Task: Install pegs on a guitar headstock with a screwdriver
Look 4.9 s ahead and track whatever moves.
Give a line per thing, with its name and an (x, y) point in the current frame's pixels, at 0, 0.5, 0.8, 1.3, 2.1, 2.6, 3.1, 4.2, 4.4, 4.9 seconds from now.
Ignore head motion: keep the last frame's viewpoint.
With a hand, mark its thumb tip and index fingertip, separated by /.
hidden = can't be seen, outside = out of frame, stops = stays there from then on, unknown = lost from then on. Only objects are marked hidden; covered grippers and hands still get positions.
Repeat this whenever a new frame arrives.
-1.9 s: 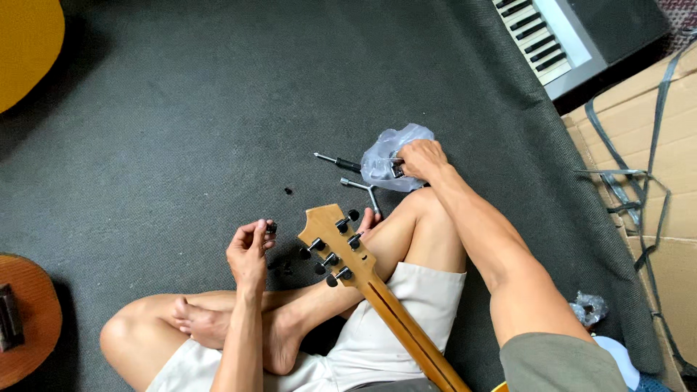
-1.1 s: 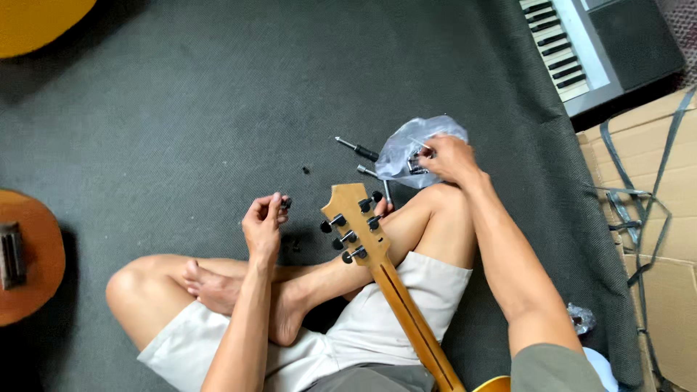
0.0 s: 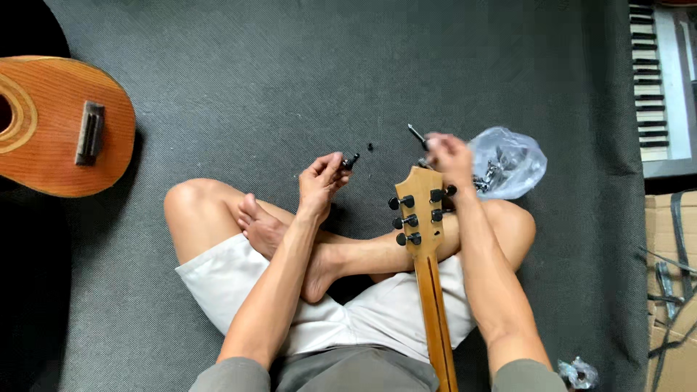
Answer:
black tuning peg: (348, 162) (396, 237) (399, 243) (396, 252) (414, 257) (418, 261) (416, 257) (419, 253) stops
small red-handled screwdriver: (429, 156) (437, 250) (435, 257) (425, 257) (440, 268) (440, 276) (439, 273) (441, 267) stops
left hand: (338, 156)/(341, 156) (381, 230)/(382, 223) (390, 247)/(393, 236) (401, 239)/(374, 246) (417, 247)/(402, 241) (429, 239)/(401, 247) (417, 252)/(395, 257) (415, 244)/(396, 245) (412, 244)/(402, 246) (404, 234)/(381, 251)
right hand: (429, 139)/(427, 134) (395, 247)/(395, 226) (404, 252)/(400, 228) (397, 252)/(387, 236) (412, 257)/(400, 239) (412, 263)/(405, 244) (417, 260)/(407, 243) (414, 255)/(404, 238) stops

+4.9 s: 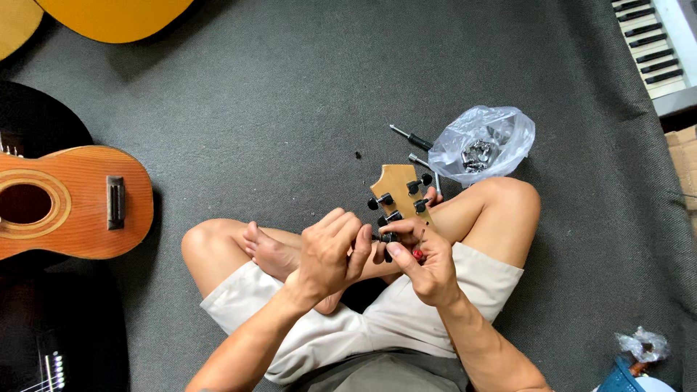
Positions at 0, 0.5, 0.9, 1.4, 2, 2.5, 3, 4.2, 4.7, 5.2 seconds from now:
black tuning peg: (388, 243) (397, 240) (417, 228) (439, 225) (379, 247) (452, 215) (427, 222) (429, 220) stops
small red-handled screwdriver: (418, 252) (426, 233) (449, 224) hidden hidden hidden (458, 218) (461, 205) (492, 192) (525, 177)
left hand: (366, 229)/(353, 249) (341, 195)/(343, 203) (339, 188)/(342, 185) (333, 175)/(332, 172) (354, 235)/(381, 230) (334, 189)/(333, 188) (349, 205)/(348, 197) (348, 209)/(350, 204) (347, 195)/(346, 194) (366, 190)/(362, 186)
right hand: (390, 243)/(379, 229) (404, 237)/(383, 227) (426, 227)/(408, 214) (438, 234)/(440, 220) (382, 259)/(377, 242) (454, 220)/(452, 203) (433, 231)/(425, 221) (429, 222)/(434, 213) (487, 184)/(482, 174) (508, 183)/(493, 174)

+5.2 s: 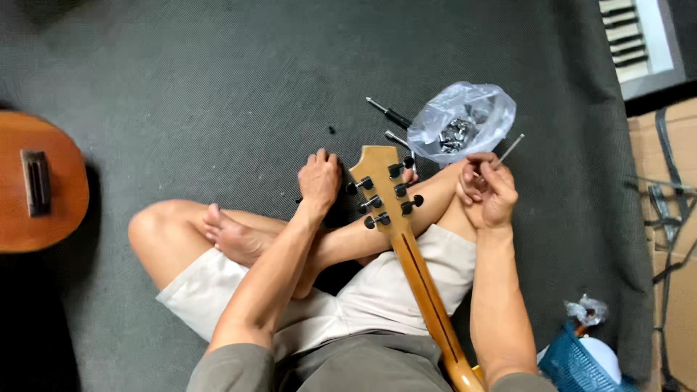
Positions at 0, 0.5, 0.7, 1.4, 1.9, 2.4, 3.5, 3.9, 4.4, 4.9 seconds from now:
small red-handled screwdriver: (501, 159) (511, 201) (462, 244) (394, 258) (384, 260) hidden (425, 228) (436, 235) (439, 236) (441, 237)
left hand: (336, 166)/(332, 162) (302, 183)/(301, 182) (317, 225)/(317, 217) (362, 259)/(359, 242) (359, 257)/(363, 239) (362, 267)/(366, 234) (370, 262)/(373, 251) (398, 269)/(403, 261) (430, 234)/(440, 232) (427, 225)/(440, 229)
right hand: (484, 164)/(470, 155) (495, 200)/(491, 184) (440, 244)/(431, 243) (413, 265)/(392, 258) (408, 268)/(383, 262) (403, 282)/(373, 260) (439, 245)/(414, 219) (433, 233)/(439, 232) (426, 213)/(421, 211) (457, 255)/(451, 240)

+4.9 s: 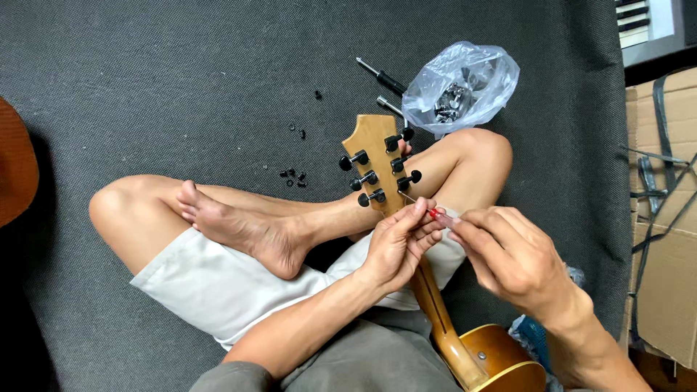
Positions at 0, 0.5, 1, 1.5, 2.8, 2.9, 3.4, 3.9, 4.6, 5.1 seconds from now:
small red-handled screwdriver: (438, 216) (432, 216) (432, 212) (435, 211) (428, 211) (427, 213) (414, 200) stops
left hand: (421, 202)/(434, 205) (429, 215)/(443, 205) (433, 230)/(426, 226) (429, 207)/(438, 200) (354, 191)/(317, 156) (361, 196)/(328, 159) (410, 191)/(387, 190) (403, 188)/(389, 187) (399, 193)/(387, 197) (402, 194)/(392, 193)
right hand: (457, 236)/(451, 221) (436, 222)/(467, 238) (434, 222)/(452, 223) (440, 227)/(431, 218) (439, 226)/(441, 220) (436, 224)/(442, 221) (438, 220)/(421, 203) (438, 217)/(416, 193) (434, 216)/(413, 199) (443, 226)/(418, 203)

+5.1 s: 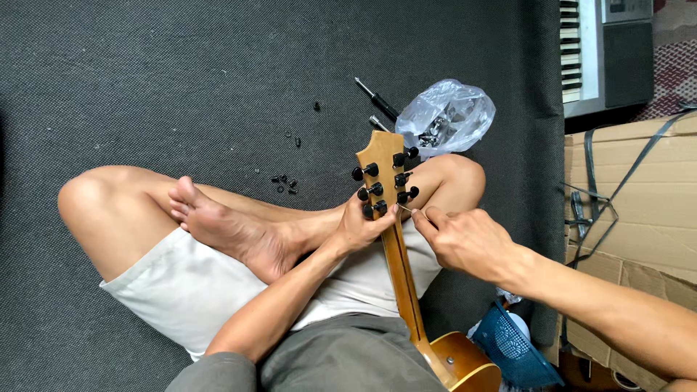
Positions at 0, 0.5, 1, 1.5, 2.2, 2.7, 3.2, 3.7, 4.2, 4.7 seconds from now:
small red-handled screwdriver: (412, 212) (410, 211) (411, 213) (410, 211) (411, 209) (426, 218) (406, 210) (404, 207) (408, 210) (440, 215)
left hand: (403, 207)/(392, 206) (404, 205)/(392, 208) (407, 205)/(394, 206) (401, 206)/(391, 209) (394, 201)/(385, 205) (400, 204)/(387, 207) (399, 204)/(386, 209) (392, 202)/(381, 208) (391, 198)/(385, 205) (418, 197)/(388, 199)
right hand: (442, 238)/(420, 216) (441, 236)/(418, 214) (434, 241)/(424, 226) (432, 236)/(419, 219) (421, 219)/(418, 223) (426, 227)/(425, 216) (436, 231)/(416, 212) (426, 226)/(408, 207) (421, 223)/(417, 222) (447, 222)/(438, 215)

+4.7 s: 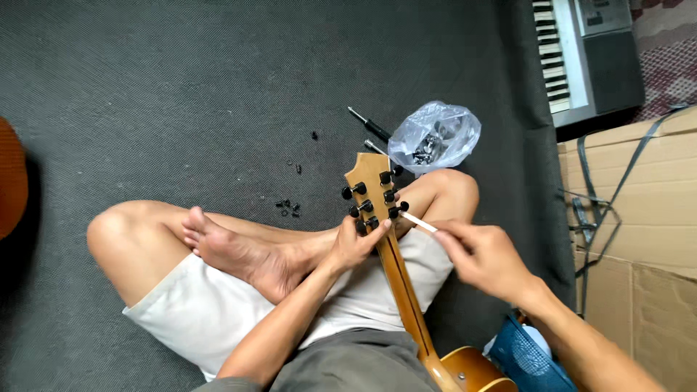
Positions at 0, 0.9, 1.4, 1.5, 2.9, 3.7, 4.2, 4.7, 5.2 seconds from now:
small red-handled screwdriver: (429, 228) (424, 212) (423, 212) (424, 210) (397, 225) (400, 226) (477, 217) (422, 233) (414, 256)
left hand: (409, 212)/(383, 216) (396, 220)/(382, 216) (400, 220)/(387, 212) (403, 219)/(390, 212) (399, 222)/(390, 224) (392, 222)/(384, 223) (402, 221)/(387, 218) (402, 214)/(386, 216) (375, 229)/(364, 205)
right hand: (436, 234)/(428, 227) (407, 203)/(402, 200) (406, 202)/(401, 205) (407, 202)/(402, 203) (409, 250)/(405, 247) (408, 237)/(414, 240) (471, 209)/(463, 211) (425, 223)/(412, 231) (387, 264)/(392, 238)

